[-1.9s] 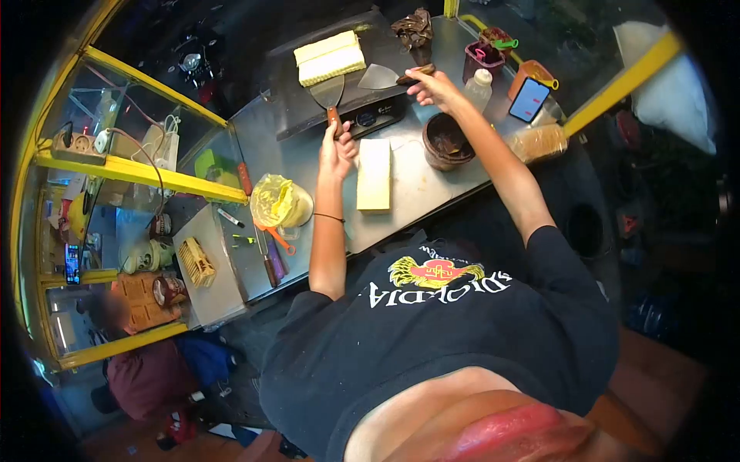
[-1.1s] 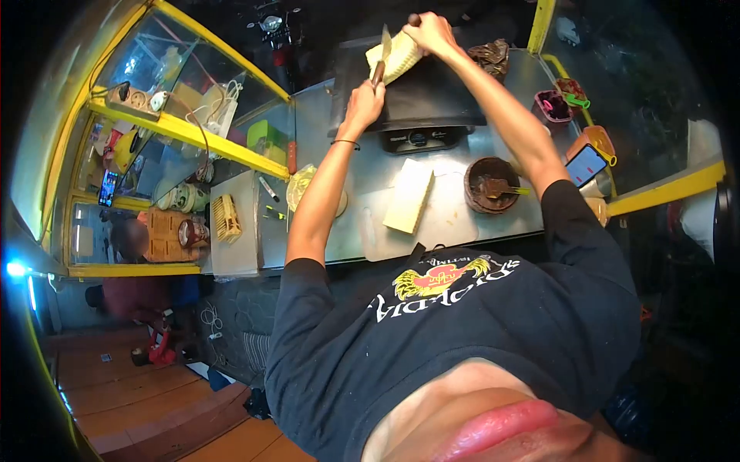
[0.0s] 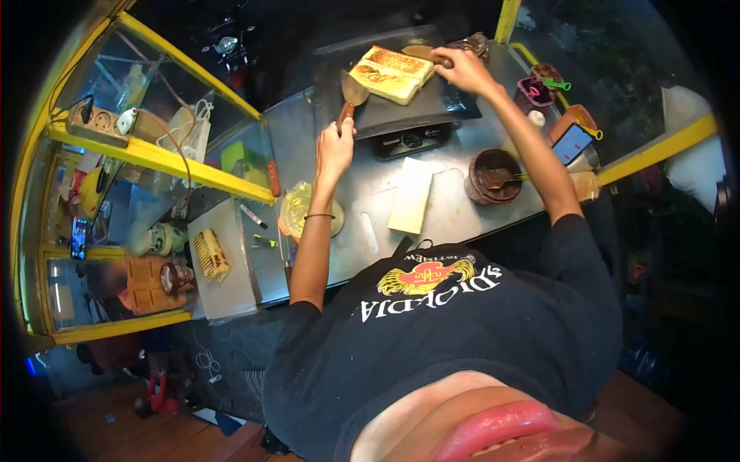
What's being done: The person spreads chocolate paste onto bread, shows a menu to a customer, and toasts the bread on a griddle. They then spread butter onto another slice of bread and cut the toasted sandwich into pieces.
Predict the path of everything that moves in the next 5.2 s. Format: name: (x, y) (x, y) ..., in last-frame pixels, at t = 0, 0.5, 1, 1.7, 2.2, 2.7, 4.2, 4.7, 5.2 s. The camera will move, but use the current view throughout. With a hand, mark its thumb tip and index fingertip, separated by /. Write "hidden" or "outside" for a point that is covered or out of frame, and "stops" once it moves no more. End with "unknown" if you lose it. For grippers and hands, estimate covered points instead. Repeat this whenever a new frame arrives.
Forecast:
untoasted split white bread loaf: (410, 196) (410, 196) (417, 191) (414, 198) (414, 198) (414, 198) (395, 200) stops
metal scraper with orange-brown handle: (349, 105) (345, 129) (357, 128) stops
metal scraper with dark brown handle: (432, 55) (483, 101) hidden hidden hidden hidden (466, 115) hidden hidden
round tub of chocolate paste: (494, 177) (494, 177) (494, 177) (495, 177) (506, 184) (511, 194) (491, 173) stops
chocolate-coated spatula with yellow handle: (505, 178) (505, 178) (508, 177) (506, 174) (519, 194) (533, 195) (430, 189) (419, 212) (412, 198)
left hand: (348, 114)/(349, 130) (347, 141)/(362, 150) (428, 200)/(405, 172) (509, 211)/(478, 178) (502, 200)/(489, 170) (500, 203)/(499, 174) (369, 189)/(383, 182) (364, 185)/(381, 179) (368, 187)/(382, 176)
right hand: (437, 62)/(433, 50) (491, 92)/(488, 92) (524, 170)/(530, 163) (524, 168)/(528, 163) (536, 197)/(538, 207) (552, 197)/(552, 203) (455, 199)/(453, 204) (443, 219)/(440, 219) (429, 201)/(424, 205)

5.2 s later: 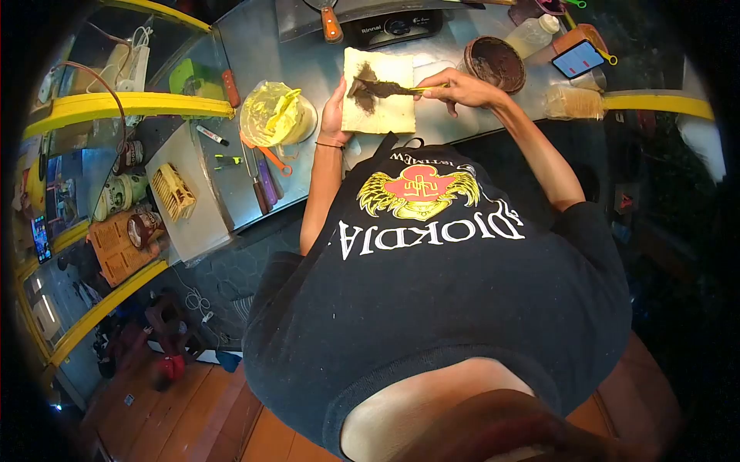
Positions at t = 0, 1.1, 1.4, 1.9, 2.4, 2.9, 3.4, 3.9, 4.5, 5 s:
untoasted split white bread loaf: (379, 91) (377, 93) (377, 93) (378, 93) (379, 92) (377, 94) (379, 94) (379, 94) (398, 91) (423, 87)
chocolate-coated spatula with yellow handle: (399, 89) (401, 80) (388, 93) (393, 80) (397, 110) (391, 131) (399, 116) (462, 91) (507, 68) (506, 64)
left hand: (344, 78)/(361, 66) (338, 81)/(358, 72) (336, 84)/(354, 74) (336, 84)/(358, 74) (338, 84)/(362, 76) (339, 85)/(363, 78) (339, 85)/(362, 78) (339, 86)/(363, 80) (381, 78)/(369, 66) (498, 94)/(472, 49)
right hand: (424, 92)/(416, 96) (427, 84)/(419, 81) (415, 97)/(407, 96) (420, 82)/(411, 79) (428, 110)/(419, 104) (423, 136)/(413, 127) (432, 130)/(422, 122) (486, 112)/(477, 109) (508, 62)/(515, 69) (508, 57)/(512, 65)

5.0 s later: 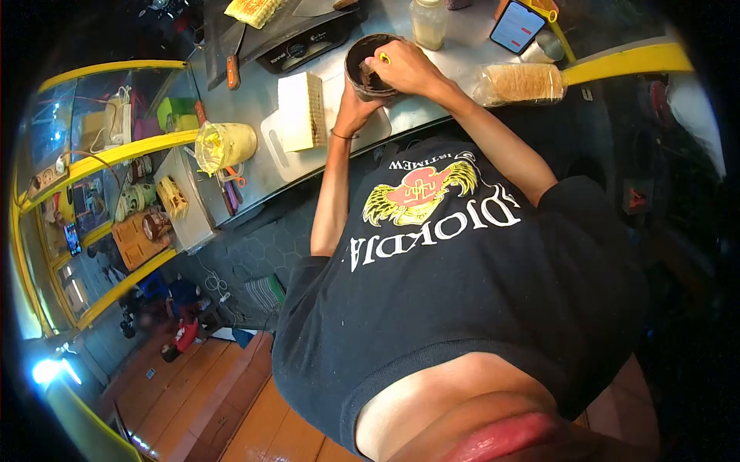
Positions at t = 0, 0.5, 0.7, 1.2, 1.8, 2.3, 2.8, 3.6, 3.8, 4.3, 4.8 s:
untoasted split white bread loaf: (301, 111) (299, 101) (297, 110) (281, 118) (280, 120) (282, 120) (282, 120) (284, 121) (285, 119) (283, 119) (273, 123)
chocolate-coated spatula with yellow handle: (375, 64) (412, 59) (361, 75) (280, 102) (289, 131) (281, 153) (284, 132) (279, 160) (287, 145) (284, 145) (287, 105)
left hand: (390, 94)/(355, 54) (317, 98)/(292, 80) (300, 104)/(279, 86) (255, 110)/(269, 98) (257, 109)/(272, 99) (258, 109)/(275, 99) (258, 114)/(274, 102) (259, 114)/(276, 103) (260, 114)/(274, 104) (259, 113)/(275, 103) (257, 104)/(259, 84)
right hand: (371, 57)/(388, 61) (445, 53)/(448, 70) (396, 84)/(391, 96) (302, 104)/(304, 97) (307, 128)/(308, 126) (296, 149)/(298, 143) (298, 126)/(300, 124) (296, 159)/(292, 151) (311, 150)/(308, 141) (301, 140)/(302, 134) (299, 114)/(297, 113)

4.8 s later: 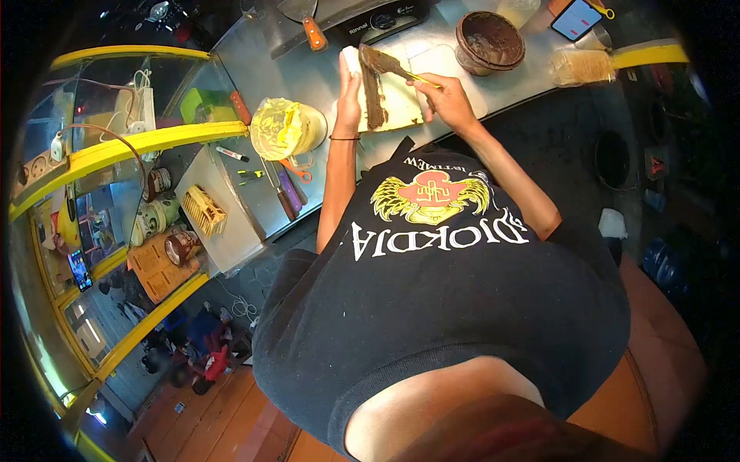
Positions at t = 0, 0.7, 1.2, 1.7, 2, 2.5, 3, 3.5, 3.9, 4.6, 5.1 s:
chocolate-coated spatula with yellow handle: (398, 70) (412, 67) (411, 63) (414, 63) (409, 48) (400, 100) (403, 122) (409, 71) (400, 70) (397, 119) (414, 99)
left hand: (356, 68)/(350, 50) (366, 73)/(358, 51) (348, 75)/(342, 52) (355, 73)/(344, 50) (351, 77)/(355, 57) (339, 86)/(357, 73) (339, 93)/(356, 79) (342, 87)/(360, 73) (341, 89)/(359, 74) (342, 91)/(361, 79) (343, 88)/(354, 70)
right hand: (417, 80)/(408, 82) (430, 71)/(416, 76) (425, 67)/(415, 71) (431, 66)/(419, 72) (428, 58)/(415, 62) (426, 89)/(419, 88) (435, 118)/(428, 115) (434, 88)/(426, 82) (428, 84)/(419, 77) (434, 133)/(427, 127) (449, 102)/(440, 97)

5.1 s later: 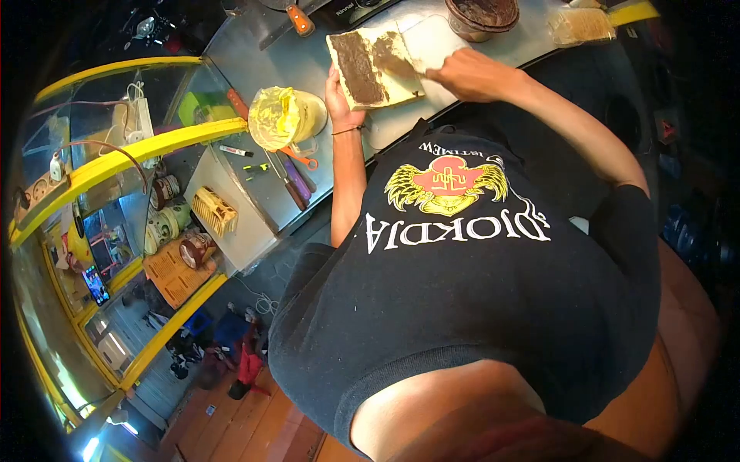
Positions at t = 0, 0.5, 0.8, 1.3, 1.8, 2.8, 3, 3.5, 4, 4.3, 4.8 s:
untoasted split white bread loaf: (375, 68) (376, 69) (377, 67) (395, 58) (375, 70) stops
metal scraper with orange-brown handle: (296, 14) (296, 14) (296, 14) (296, 14) (296, 14) (216, 5) outside outside outside (219, 10) outside
chocolate-coated spatula with yellow handle: (410, 70) (416, 60) (476, 62) (511, 7) outside stops
left hand: (336, 68)/(345, 50) (339, 69)/(339, 50) (338, 63)/(334, 46) (419, 57)/(379, 31) (350, 71)/(350, 76) (213, 24)/(234, 27) (225, 7)/(236, 17) (254, 5)/(256, 17) outside/(264, 12) (219, 19)/(232, 29) (234, 9)/(248, 20)
right hand: (445, 68)/(436, 64) (447, 63)/(450, 63) (493, 66)/(485, 79) (525, 11)/(522, 12) (553, 111)/(549, 112) outside outside outside outside outside outside

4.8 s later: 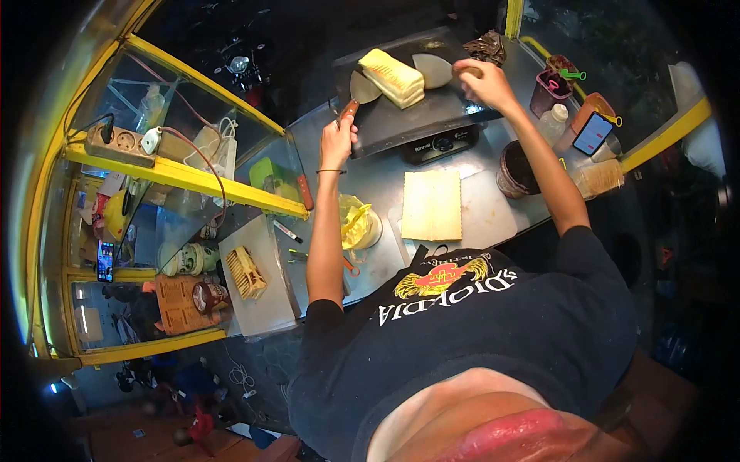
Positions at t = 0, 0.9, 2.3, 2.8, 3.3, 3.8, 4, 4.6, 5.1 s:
toasted bread sandwich: (392, 77) (382, 74) (430, 71) (430, 71) (430, 71) (430, 71) (430, 71) hidden hidden
metal scraper with orange-brown handle: (355, 103) (343, 93) (421, 127) (415, 138) stops
metal scraper with dark brown handle: (453, 70) (421, 97) (485, 98) (501, 95) stops
yellow butter spatula: (357, 219) (357, 219) (357, 219) (357, 219) (339, 228) (344, 232) (351, 227) (431, 193) (434, 214)
left hand: (349, 113)/(354, 127) (336, 105)/(337, 116) (422, 144)/(436, 151) (370, 266)/(377, 268) (365, 245)/(334, 247) (366, 245)/(329, 244) (365, 244)/(327, 242) (403, 240)/(398, 230) (404, 238)/(401, 232)
right hand: (463, 71)/(456, 64) (430, 100)/(431, 98) (506, 83)/(503, 87) (439, 150)/(423, 142) (328, 221)/(331, 213) (337, 232)/(339, 231) (350, 217)/(354, 223) (452, 206)/(443, 197) (451, 208)/(448, 205)

